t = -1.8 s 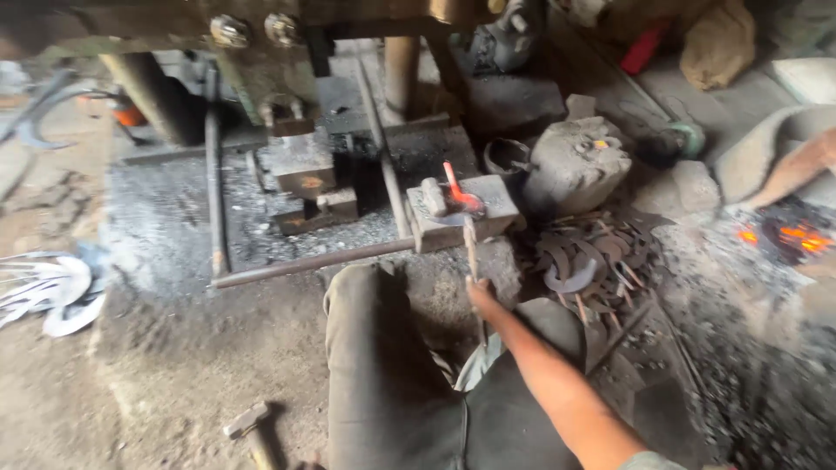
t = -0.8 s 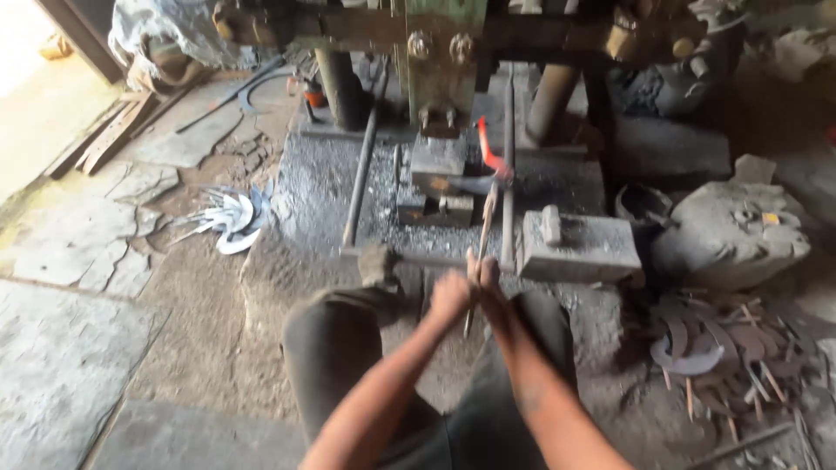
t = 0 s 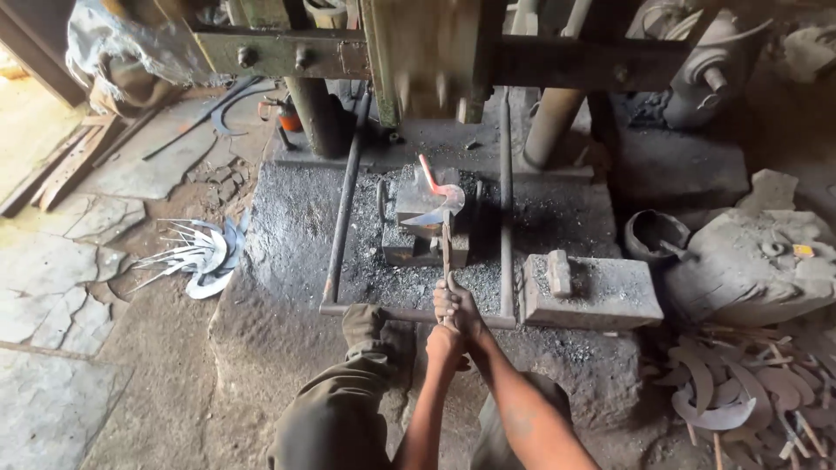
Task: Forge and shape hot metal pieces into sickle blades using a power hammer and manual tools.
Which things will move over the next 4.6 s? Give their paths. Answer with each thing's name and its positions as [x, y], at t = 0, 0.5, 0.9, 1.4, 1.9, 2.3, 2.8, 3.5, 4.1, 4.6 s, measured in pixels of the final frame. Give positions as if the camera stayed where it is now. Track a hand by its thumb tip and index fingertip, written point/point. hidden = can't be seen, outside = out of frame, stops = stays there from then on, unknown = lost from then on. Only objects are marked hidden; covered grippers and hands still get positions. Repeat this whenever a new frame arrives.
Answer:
long metal tongs: [448, 270] [433, 270] [429, 275] [429, 280] [434, 287] [437, 293] [441, 300] [449, 312] stops
sickle blade with red-hot tang: [448, 195] [435, 202] [432, 200] [432, 204] [435, 211] [438, 216] [440, 225] [427, 217] [432, 218] [434, 215]
left hand: [452, 318]/[457, 341] [437, 324]/[439, 339] [431, 318]/[437, 342] [435, 331]/[429, 344] [446, 338]/[438, 348] [448, 341]/[442, 354] [453, 350]/[448, 364] [456, 357]/[470, 385] [456, 353]/[464, 387] [453, 349]/[461, 384]
right hand: [454, 271]/[446, 284] [439, 272]/[434, 291] [430, 274]/[424, 290] [429, 283]/[428, 299] [438, 290]/[434, 304] [440, 293]/[438, 307] [444, 302]/[441, 316] [437, 318]/[447, 334] stops

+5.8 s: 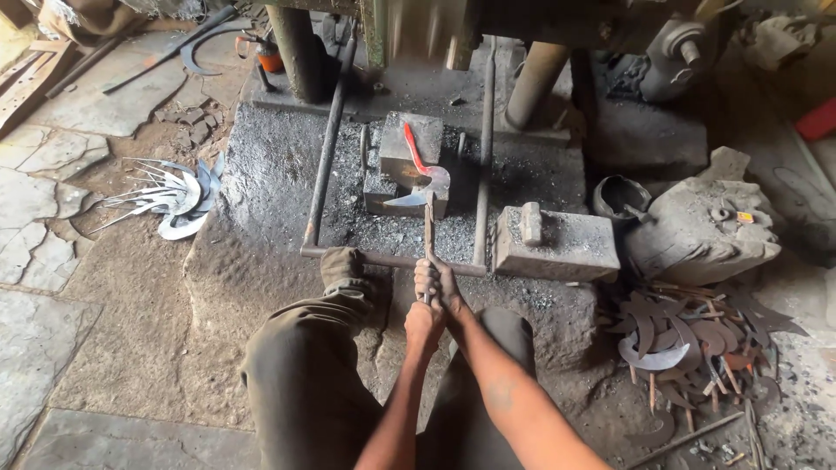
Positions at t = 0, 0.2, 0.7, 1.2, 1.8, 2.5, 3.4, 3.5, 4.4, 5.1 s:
long metal tongs: [428, 252] [433, 260] [435, 264] [436, 264] [440, 268] [425, 252] [440, 257] [436, 256] stops
left hand: [436, 299]/[429, 313] [438, 303]/[443, 330] [436, 301]/[441, 333] [437, 306]/[435, 330] [443, 307]/[454, 335] [431, 301]/[427, 321] [443, 301]/[449, 325] [442, 299]/[443, 320] [441, 302]/[444, 333] [451, 305]/[445, 308]
right hand: [430, 250]/[430, 266] [424, 259]/[430, 276] [422, 265]/[430, 281] [429, 261]/[433, 279] [426, 269]/[436, 287] [424, 251]/[423, 263] [432, 259]/[439, 277] [433, 254]/[437, 272] [423, 263]/[430, 279] [438, 253]/[434, 265]

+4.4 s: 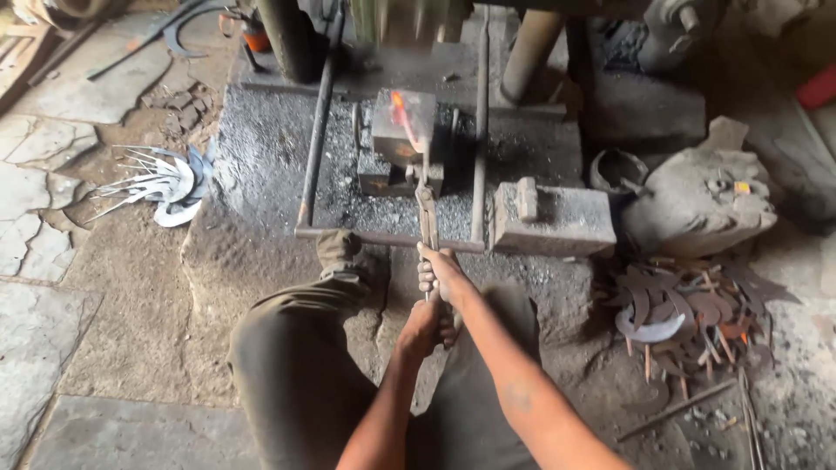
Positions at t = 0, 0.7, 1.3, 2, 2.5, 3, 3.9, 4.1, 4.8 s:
sickle blade with red-hot tang: [419, 145] [432, 161] [414, 155] [424, 161] [419, 150] [422, 162] [424, 158] [420, 163] [418, 151]
left hand: [439, 282]/[442, 312] [449, 284]/[443, 288] [436, 284]/[447, 310] [446, 284]/[435, 290] [434, 280]/[446, 305] [437, 278]/[431, 289] [437, 273]/[443, 297] [434, 283]/[430, 293] [429, 278]/[438, 309]
right hand: [420, 243]/[428, 259] [435, 232]/[431, 245] [419, 246]/[426, 261] [429, 234]/[426, 244] [420, 243]/[426, 257] [424, 230]/[425, 241] [421, 234]/[425, 247] [423, 232]/[425, 245] [413, 242]/[421, 256]

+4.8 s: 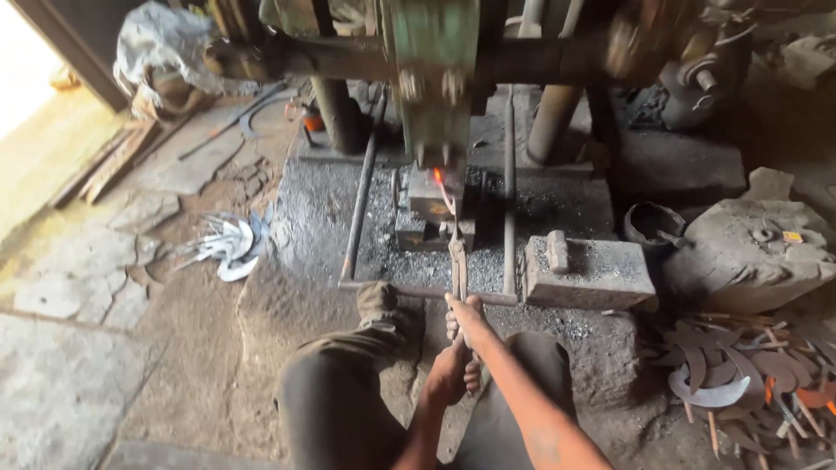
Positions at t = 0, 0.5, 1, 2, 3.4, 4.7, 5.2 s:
sickle blade with red-hot tang: [452, 209] [454, 220] [454, 210] [457, 210] [463, 215] [447, 226] [449, 210]
left hand: [462, 327]/[471, 358] [461, 332]/[455, 340] [461, 327]/[470, 359] [464, 328]/[473, 358] [464, 327]/[469, 345] [463, 332]/[462, 343] [464, 330]/[470, 361]

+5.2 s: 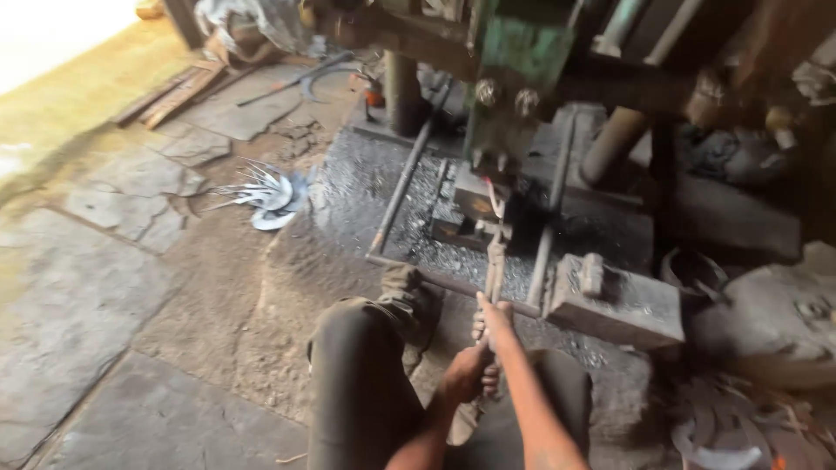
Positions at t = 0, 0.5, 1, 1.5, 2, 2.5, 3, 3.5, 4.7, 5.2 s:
long metal tongs: [492, 290] [494, 286] [499, 290] [504, 299] [497, 301] [503, 303] [488, 294] [499, 298] [503, 303] [487, 293]
sickle blade with red-hot tang: [499, 208] [508, 216] [519, 212] [516, 213] [515, 226] [514, 215] [506, 224] [511, 213] [515, 214] [507, 222]
left hand: [489, 330]/[489, 362] [497, 328]/[497, 344] [494, 335]/[491, 359] [498, 337]/[503, 366] [499, 349]/[491, 365] [497, 337]/[504, 372] [489, 345]/[479, 355] [491, 337]/[495, 372] [495, 340]/[499, 371] [490, 344]/[479, 350]
right hand: [479, 292]/[484, 306] [489, 286]/[492, 301] [490, 290]/[494, 307] [491, 295]/[495, 313] [497, 296]/[495, 311] [486, 298]/[492, 316] [487, 292]/[487, 309] [483, 299]/[489, 313] [486, 300]/[490, 317] [490, 288]/[490, 304]

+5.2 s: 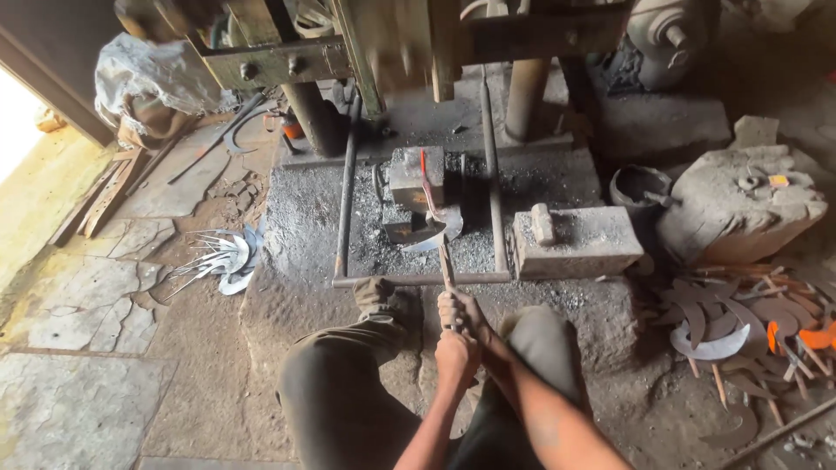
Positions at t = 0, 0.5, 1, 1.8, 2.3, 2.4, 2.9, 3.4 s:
long metal tongs: [449, 287] [461, 285] [450, 279] [463, 290] [452, 290] [452, 290] [469, 300] [454, 292]
sickle blade with red-hot tang: [443, 215] [443, 203] [442, 213] [439, 204] [442, 220] [442, 221] [433, 214] [422, 212]
left hand: [467, 333]/[461, 342] [468, 321]/[479, 349] [473, 329]/[467, 337] [469, 328]/[486, 355] [471, 336]/[467, 349] [472, 338]/[471, 352] [480, 339]/[501, 365] [467, 331]/[482, 356]
right hand: [450, 281]/[455, 297] [448, 287]/[457, 299] [453, 283]/[459, 296] [449, 293]/[460, 307] [454, 287]/[459, 302] [454, 288]/[459, 303] [458, 303]/[468, 317] [442, 294]/[449, 306]

